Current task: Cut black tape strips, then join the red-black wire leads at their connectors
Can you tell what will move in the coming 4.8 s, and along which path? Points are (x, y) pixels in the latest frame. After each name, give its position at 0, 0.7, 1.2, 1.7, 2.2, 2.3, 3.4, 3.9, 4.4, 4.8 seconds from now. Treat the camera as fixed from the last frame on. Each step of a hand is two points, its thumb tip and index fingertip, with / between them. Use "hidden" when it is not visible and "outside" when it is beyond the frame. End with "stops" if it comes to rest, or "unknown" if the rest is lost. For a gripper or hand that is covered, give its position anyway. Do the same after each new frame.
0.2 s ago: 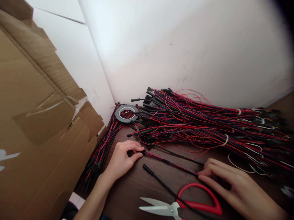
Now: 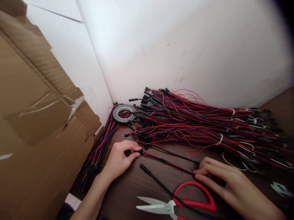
red-black wire harness with connectors: (178, 167) (181, 167) (186, 167) (200, 165) (199, 163) (198, 164) (198, 160) (200, 159) (198, 160) (191, 154)
left hand: (139, 153)/(142, 151) (139, 152)/(140, 151) (151, 152)/(159, 148) (197, 169)/(198, 163) (194, 162)/(191, 165) (193, 162)/(191, 165) (187, 153)/(186, 154) (187, 152)/(186, 153) (186, 153)/(186, 156) (188, 156)/(186, 158)
right hand: (195, 172)/(200, 183) (198, 171)/(201, 182) (200, 169)/(199, 176) (204, 165)/(204, 174) stops

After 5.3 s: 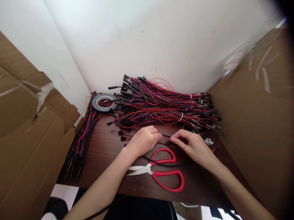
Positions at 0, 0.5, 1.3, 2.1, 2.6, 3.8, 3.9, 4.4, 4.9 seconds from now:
red-black wire harness with connectors: (167, 137) (166, 140) (164, 141) (165, 142) (166, 143) (167, 144) (167, 143) (167, 143) (171, 140)
left hand: (161, 137)/(160, 140) (157, 138)/(160, 133) (129, 139)/(133, 135) (129, 139)/(132, 133) (130, 139)/(131, 134) (130, 138)/(130, 136) (130, 138)/(130, 136) (135, 141)/(137, 135) (165, 140)/(163, 138)
right hand: (171, 137)/(171, 142) (171, 141)/(171, 145) (174, 143)/(173, 146) (177, 143)/(178, 147) (180, 143)/(180, 146) (177, 145)/(182, 151) (177, 144)/(182, 151) (178, 143)/(182, 150) (179, 141)/(182, 147)

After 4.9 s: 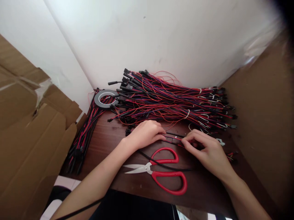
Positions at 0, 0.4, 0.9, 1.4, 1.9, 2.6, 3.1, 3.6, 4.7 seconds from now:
red-black wire harness with connectors: (174, 138) (175, 138) (175, 135) (175, 135) (174, 134) (175, 135) (175, 136) (179, 135) (191, 130)
left hand: (166, 138)/(166, 136) (166, 137)/(165, 137) (166, 134)/(164, 135) (167, 134)/(165, 136) (171, 135)/(167, 137) (167, 132)/(166, 134) (167, 134)/(166, 136) (160, 132)/(163, 128) (188, 125)/(187, 123)
right hand: (183, 140)/(186, 146) (183, 139)/(185, 145) (187, 139)/(186, 140) (183, 138)/(182, 133) (180, 138)/(174, 137) (183, 137)/(180, 139) (182, 138)/(180, 141) (193, 138)/(193, 142) (197, 136)/(196, 140)

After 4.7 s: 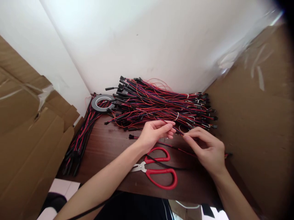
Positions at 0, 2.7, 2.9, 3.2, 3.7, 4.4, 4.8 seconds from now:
red-black wire harness with connectors: (179, 131) (174, 134) (174, 134) (172, 132) (172, 131) (169, 127) (166, 126)
left hand: (175, 126)/(176, 124) (177, 131)/(174, 133) (177, 131)/(174, 133) (174, 131)/(173, 134) (171, 130)/(172, 131) (172, 126)/(170, 128) (168, 126)/(167, 127)

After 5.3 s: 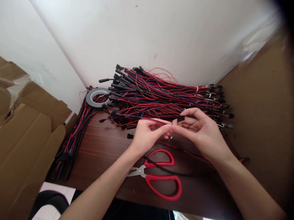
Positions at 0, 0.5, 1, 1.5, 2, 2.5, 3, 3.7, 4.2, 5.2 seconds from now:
red-black wire harness with connectors: (172, 125) (171, 126) (172, 128) (168, 125) (165, 125) (163, 123) (166, 125) stops
black tape strip: (181, 119) (182, 117) (177, 122) (174, 123) (176, 115) (173, 117) (171, 115) (169, 124) stops
left hand: (176, 125)/(174, 125) (171, 120)/(169, 123) (174, 122)/(172, 127) (167, 119)/(168, 123) (162, 116)/(162, 121) (161, 118)/(163, 121) (166, 119)/(166, 122) (169, 120)/(168, 124) stops
right hand: (172, 128)/(182, 116) (173, 128)/(182, 116) (176, 121)/(178, 119) (171, 127)/(174, 120) (172, 118)/(176, 113) (164, 125)/(174, 115) (167, 127)/(172, 113) (169, 123)/(171, 121) (167, 125)/(168, 123) (166, 125)/(167, 122)

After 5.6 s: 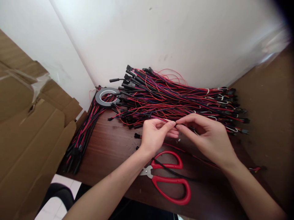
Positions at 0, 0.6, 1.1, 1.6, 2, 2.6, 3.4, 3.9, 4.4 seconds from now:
left hand: (180, 120)/(177, 125) (178, 118)/(174, 122) (178, 119)/(176, 121) (181, 122)/(177, 122) (183, 123)/(179, 121) (176, 115)/(175, 116) (181, 121)/(181, 121) (179, 121)/(179, 121) (182, 120)/(178, 120)
right hand: (177, 126)/(175, 125) (176, 125)/(181, 117) (178, 127)/(181, 127) (179, 127)/(181, 127) (182, 127)/(183, 122) (183, 125)/(186, 125) (182, 124)/(180, 124) (177, 129)/(178, 126) (177, 127)/(179, 126)

